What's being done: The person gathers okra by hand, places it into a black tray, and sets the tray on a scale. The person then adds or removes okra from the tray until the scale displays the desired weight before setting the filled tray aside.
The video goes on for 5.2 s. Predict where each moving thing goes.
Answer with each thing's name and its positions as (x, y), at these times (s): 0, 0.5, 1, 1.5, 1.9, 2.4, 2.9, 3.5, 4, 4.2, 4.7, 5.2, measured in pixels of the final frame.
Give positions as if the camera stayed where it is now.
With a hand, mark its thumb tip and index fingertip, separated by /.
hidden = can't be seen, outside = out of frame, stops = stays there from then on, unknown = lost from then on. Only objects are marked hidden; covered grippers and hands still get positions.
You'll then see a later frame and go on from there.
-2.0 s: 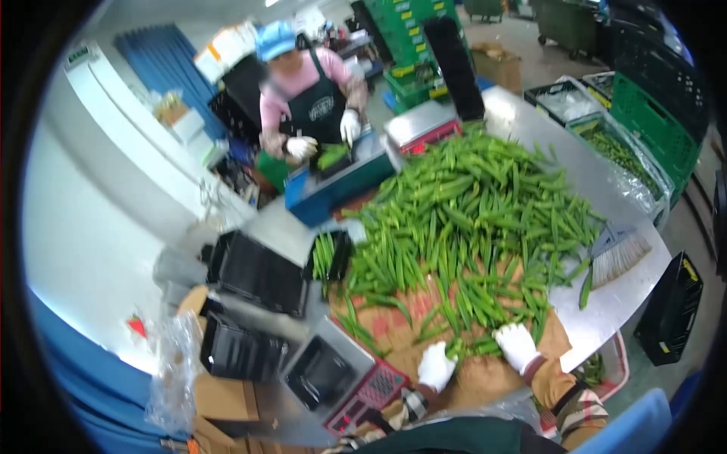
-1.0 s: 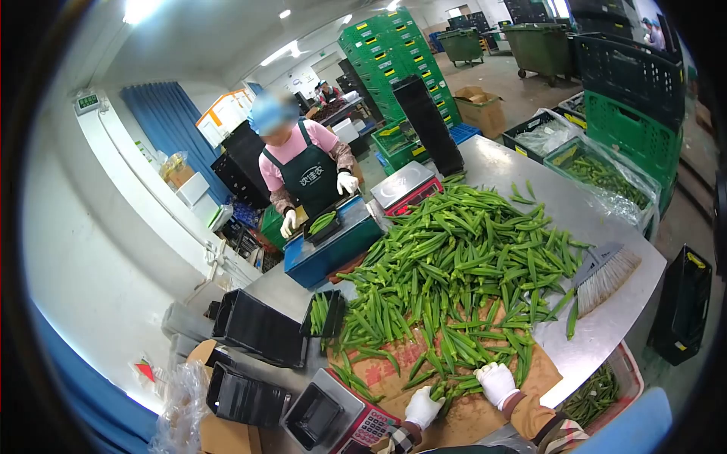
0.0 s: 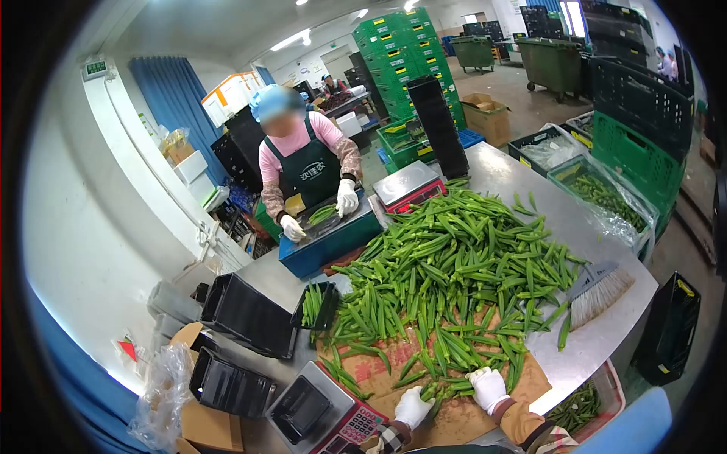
bunch of green okra: (445, 389) (445, 389) (445, 389) (445, 389) (446, 390) (445, 390) (444, 390) (447, 391) (423, 401) (421, 404) (414, 411) (405, 408)
left hand: (435, 398)/(425, 393) (435, 399)/(424, 394) (435, 398)/(423, 393) (435, 398)/(423, 393) (434, 398)/(426, 391) (434, 398)/(425, 392) (434, 398)/(425, 392) (433, 402)/(424, 395) (417, 401)/(422, 387) (414, 406)/(422, 391) (415, 408)/(422, 397) (407, 410)/(413, 395)
right hand: (474, 385)/(469, 378) (475, 385)/(468, 378) (474, 386)/(468, 379) (474, 386)/(468, 378) (475, 387)/(468, 379) (475, 386)/(468, 379) (475, 385)/(468, 378) (470, 387)/(468, 376) (431, 396)/(428, 384) (432, 397)/(429, 384) (437, 394)/(421, 394) (421, 408)/(410, 402)

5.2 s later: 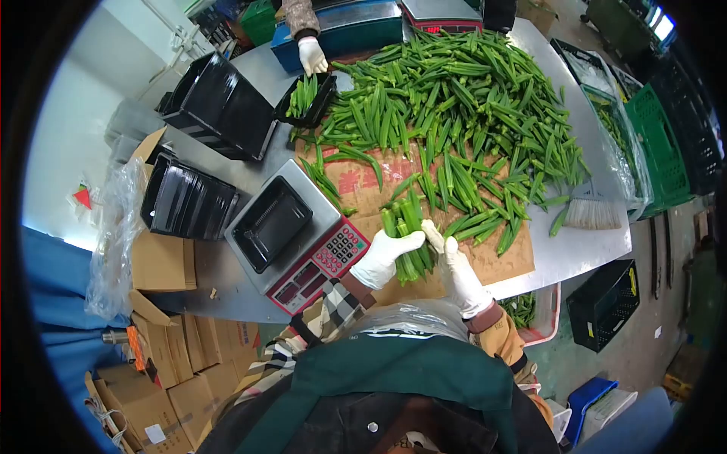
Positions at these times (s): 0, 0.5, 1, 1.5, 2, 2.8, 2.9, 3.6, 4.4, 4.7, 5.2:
black plastic tray: (271, 224) (271, 224) (271, 224) (271, 224) (294, 225) (291, 227) (291, 227) (303, 192) (307, 98) stops
bunch of green okra: (408, 236) (255, 199) (268, 231) (268, 231) (304, 223) (291, 230) (291, 230) (301, 196) (301, 95) stops
green okra pod: (459, 225) (459, 225) (459, 225) (459, 225) (401, 243) hidden hidden hidden hidden hidden hidden
left hand: (420, 237)/(424, 220) (273, 206)/(260, 185) (214, 227)/(204, 214) (224, 242)/(212, 234) (297, 239)/(289, 210) (229, 245)/(222, 236) (225, 245)/(219, 235) (271, 210)/(272, 210) (204, 129)/(188, 123) (159, 198)/(159, 201) (232, 213)/(228, 208)
right hand: (444, 238)/(422, 228) (449, 256)/(448, 247) (435, 265)/(433, 256) (436, 260)/(433, 255) (420, 261)/(433, 261) (407, 257)/(409, 251) (421, 270)/(422, 268) stops

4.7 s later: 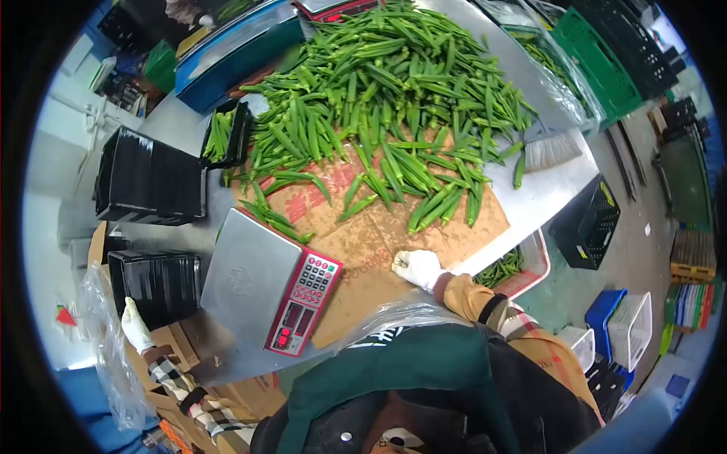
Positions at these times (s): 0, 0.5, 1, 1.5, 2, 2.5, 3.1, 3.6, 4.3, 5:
black plastic tray: hidden (190, 259) (242, 282) stops
bunch of green okra: hidden hidden hidden hidden hidden (342, 203) (354, 192) (363, 193) (404, 210) (406, 198)
left hand: (127, 297)/(129, 299) (198, 292)/(192, 289) (310, 232)/(301, 213) (368, 185)/(357, 174) (376, 192)/(366, 180) (357, 198)/(354, 199) (371, 190)/(364, 192) (380, 196)/(359, 190) (400, 205)/(403, 196) (398, 203)/(392, 193)
right hand: (393, 267)/(399, 264) (394, 267)/(399, 265) (413, 183)/(416, 167) (403, 184)/(413, 161) (404, 174)/(413, 163) (449, 170)/(447, 165) (416, 179)/(426, 165) (383, 173)/(394, 157) (472, 173)/(458, 167) (451, 207)/(443, 200)

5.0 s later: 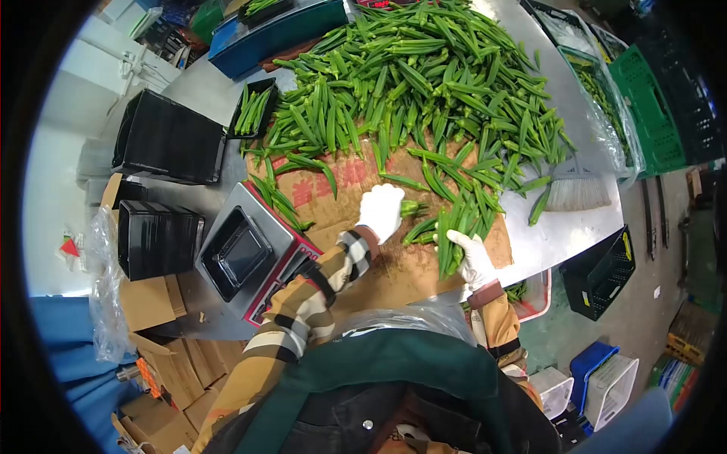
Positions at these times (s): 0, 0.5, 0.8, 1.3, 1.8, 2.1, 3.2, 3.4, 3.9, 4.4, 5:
black plastic tray: (236, 252) (236, 252) (236, 252) (236, 252) (236, 252) (239, 243) (249, 108) stops
black plastic tray: hidden hidden hidden hidden hidden hidden hidden hidden (101, 240) (241, 251) (239, 258)
bunch of green okra: (411, 209) (347, 249) (224, 256) (225, 260) (225, 260) (228, 251) (242, 107) stops
left hand: (401, 213)/(397, 202) (335, 257)/(341, 235) (203, 251)/(213, 232) (156, 269)/(161, 257) (209, 295)/(206, 290) (219, 267)/(214, 256) (218, 139)/(217, 140) (132, 200)/(124, 196) (107, 246)/(107, 242) (239, 282)/(237, 270) (390, 199)/(390, 184)
right hand: (451, 233)/(446, 222) (349, 252)/(348, 235) (216, 257)/(224, 236) (333, 242)/(326, 240) (393, 259)/(388, 259) (391, 261)/(387, 261) (392, 262)/(387, 264) (391, 263)/(384, 265) (389, 264)/(384, 265) (472, 202)/(483, 199) (490, 197)/(496, 192)

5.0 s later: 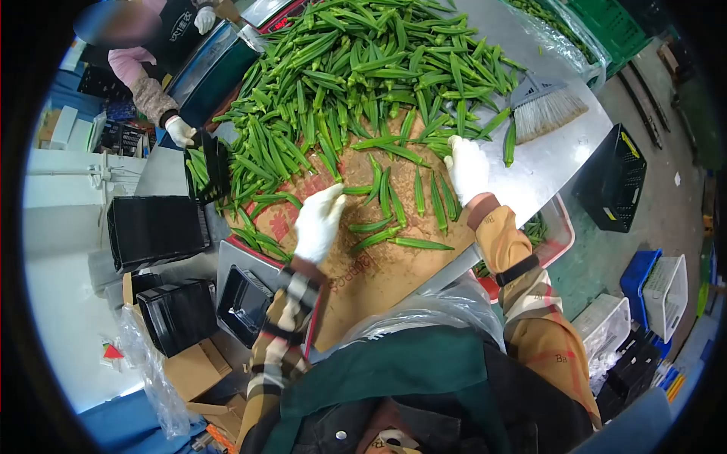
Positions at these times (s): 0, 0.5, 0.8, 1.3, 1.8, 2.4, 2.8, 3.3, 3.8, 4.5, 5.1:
bunch of green okra: hidden (329, 187) (377, 180) (371, 218) (367, 227) (404, 232) (435, 243) (371, 233) (300, 256) (235, 312) (236, 311)
small handful of green okra: hidden (472, 186) (444, 179) (473, 184) (480, 188) (474, 185) (433, 179) (425, 192) hidden hidden hidden
left hand: (342, 202)/(338, 189) (334, 193)/(330, 192) (386, 184)/(360, 169) (374, 230)/(366, 212) (371, 240)/(361, 227) (389, 229)/(395, 216) (414, 241)/(417, 233) (373, 234)/(377, 224) (281, 275)/(267, 248) (197, 341)/(199, 334) (235, 330)/(235, 327)
right hand: (445, 157)/(449, 149) (468, 198)/(474, 185) (438, 196)/(458, 174) (471, 198)/(478, 188) (473, 195)/(473, 191) (477, 197)/(483, 187) (443, 188)/(450, 175) (424, 211)/(436, 194) (298, 274)/(294, 259) (364, 245)/(360, 241) (377, 241)/(376, 243)

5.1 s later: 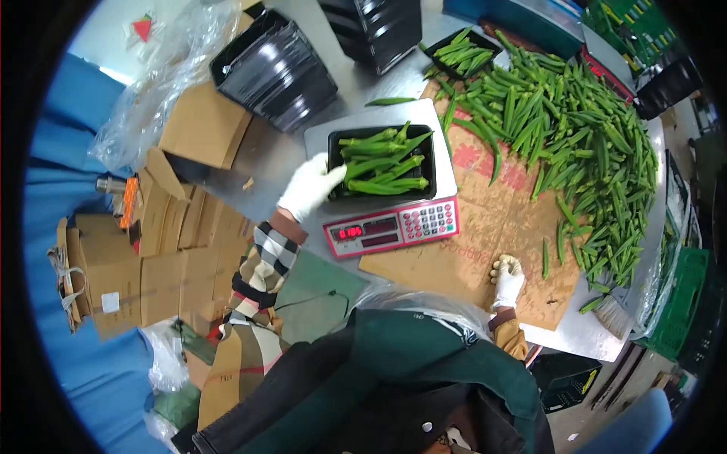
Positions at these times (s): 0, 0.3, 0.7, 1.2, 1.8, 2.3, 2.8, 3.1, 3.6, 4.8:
black plastic tray: (382, 163) (441, 106) (467, 46) (473, 51) (473, 51) (473, 51) hidden hidden hidden hidden
black plastic tray: hidden hidden hidden hidden (259, 24) (389, 160) stops
bunch of green okra: (383, 162) (443, 102) (467, 41) (471, 44) (471, 44) (471, 44) hidden hidden hidden hidden
loose cluster of green okra: hidden hidden hidden hidden hidden (611, 205) (600, 180) (576, 202) (512, 242) (512, 242)
left hand: (340, 167)/(336, 162) (399, 105)/(397, 109) (455, 53)/(450, 60) (247, 57)/(238, 53) (244, 62)/(242, 53) (499, 117)/(500, 92) (620, 162)/(607, 139) (592, 197)/(600, 182) (509, 210)/(510, 203) (513, 234)/(507, 233)
right hand: (504, 259)/(501, 258) (504, 259)/(501, 259) (503, 262)/(501, 259) (514, 273)/(517, 269) (542, 373)/(558, 378) (606, 252)/(626, 245) (617, 185)/(626, 182) (588, 204)/(595, 193) (525, 284)/(545, 258) (526, 286)/(538, 275)

